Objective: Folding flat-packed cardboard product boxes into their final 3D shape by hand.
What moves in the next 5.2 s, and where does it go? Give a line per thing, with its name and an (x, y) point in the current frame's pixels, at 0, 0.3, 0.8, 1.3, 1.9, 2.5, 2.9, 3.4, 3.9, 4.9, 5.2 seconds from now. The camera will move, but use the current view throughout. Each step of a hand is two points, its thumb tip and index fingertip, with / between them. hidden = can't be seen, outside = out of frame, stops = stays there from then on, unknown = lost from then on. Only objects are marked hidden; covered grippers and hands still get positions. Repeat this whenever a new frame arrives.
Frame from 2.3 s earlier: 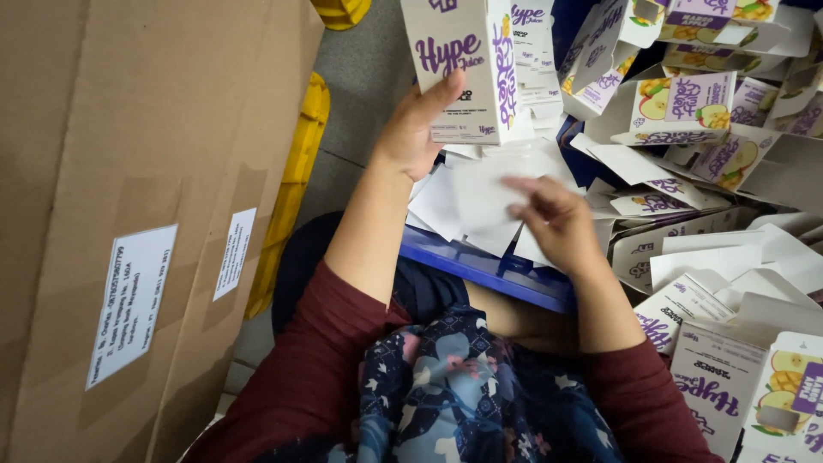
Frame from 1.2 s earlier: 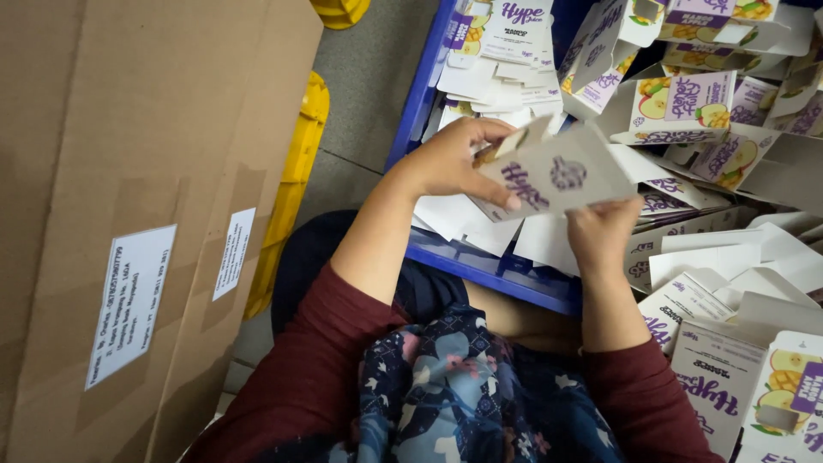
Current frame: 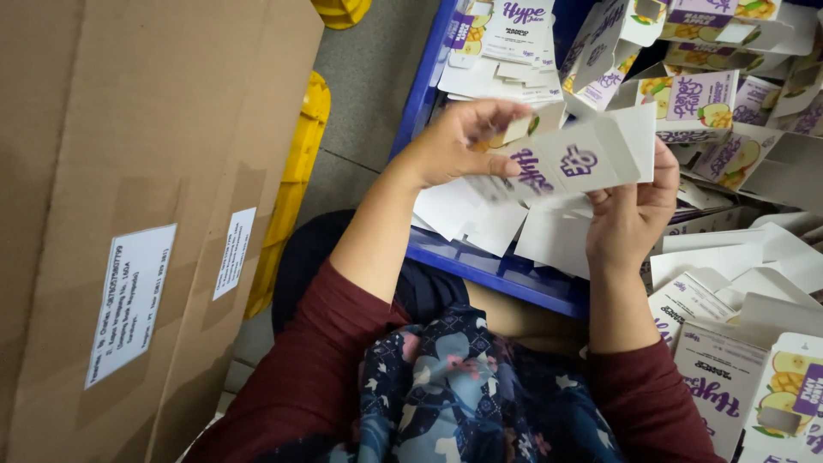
Hype Juice mango-apple carton: (559, 154) (530, 114) (520, 97) (519, 103) (524, 106) (533, 107) (549, 123) (552, 130) (560, 142) (559, 120) (569, 131)
left hand: (512, 177)/(527, 116) (494, 133)/(517, 95) (482, 112)/(520, 95) (487, 111)/(529, 106) (488, 113)/(532, 112) (506, 110)/(535, 110) (532, 130)/(556, 132) (540, 139)/(561, 137) (538, 146)/(565, 143) (537, 134)/(525, 79) (556, 152)/(542, 85)
right hand: (623, 166)/(645, 141) (660, 162)/(681, 142) (592, 170)/(618, 134) (569, 176)/(601, 135) (553, 183)/(570, 168) (599, 166)/(598, 159) (591, 175)/(583, 157) (580, 184)/(578, 178) (579, 185)/(581, 173) (597, 190)/(597, 174) (594, 195)/(596, 184)

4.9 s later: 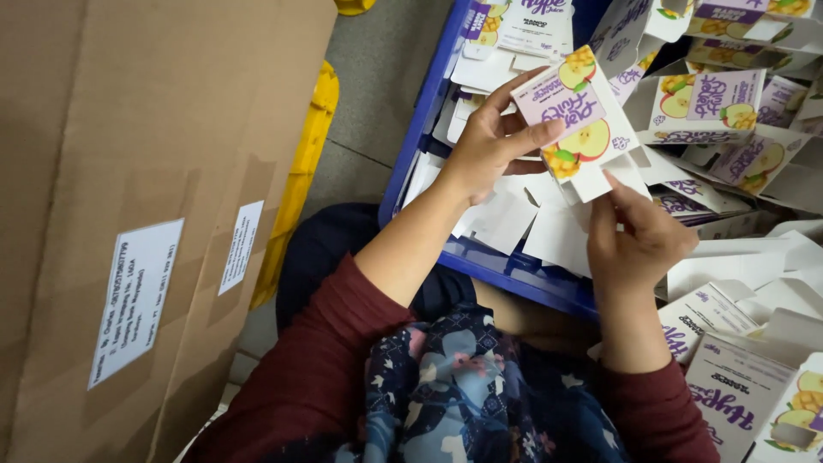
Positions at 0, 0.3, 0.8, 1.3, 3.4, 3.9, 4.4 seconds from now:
Hype Juice mango-apple carton: (576, 118) (586, 130) (593, 136) (595, 136) hidden hidden hidden
Hype Juice mango-apple carton: (733, 396) (733, 396) (733, 396) (733, 396) (733, 396) (692, 368) (742, 411)
left hand: (553, 132)/(542, 75) (572, 151)/(560, 81) (574, 151)/(570, 91) (572, 148)/(570, 91) (503, 75)/(502, 69) (504, 77)/(504, 70) (532, 123)/(535, 82)
right hand: (612, 191)/(613, 175) (609, 197)/(611, 185) (621, 199)/(621, 193) (623, 190)/(618, 189) unknown

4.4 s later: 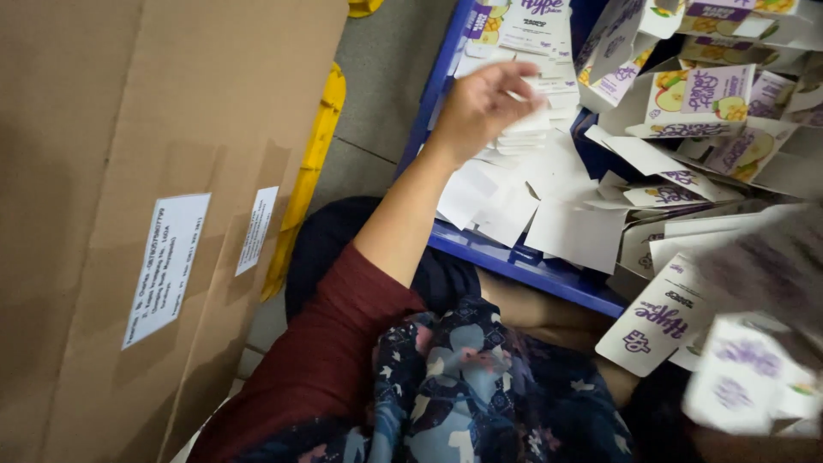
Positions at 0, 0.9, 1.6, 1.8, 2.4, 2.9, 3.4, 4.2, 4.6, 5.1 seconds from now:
Hype Juice mango-apple carton: (746, 373) (582, 153) (591, 149) (579, 152) (569, 172) (568, 174) (568, 174) (574, 170) (566, 171) (567, 176)
left hand: (537, 113)/(539, 75) (581, 136)/(564, 77) (565, 137)/(568, 58) (564, 139)/(583, 73) (580, 158)/(585, 127) (583, 183)/(599, 115) (580, 183)/(599, 107) (586, 183)/(614, 109) (582, 170)/(601, 109) (591, 160)/(603, 123)
right hand: (712, 225)/(756, 222) (587, 162)/(574, 137) (600, 157)/(646, 105) (586, 159)/(635, 106) (629, 169)/(601, 167) (623, 148)/(619, 139) (600, 157)/(608, 148) (643, 171)/(615, 137) (596, 172)/(598, 139) (599, 170)/(603, 145)

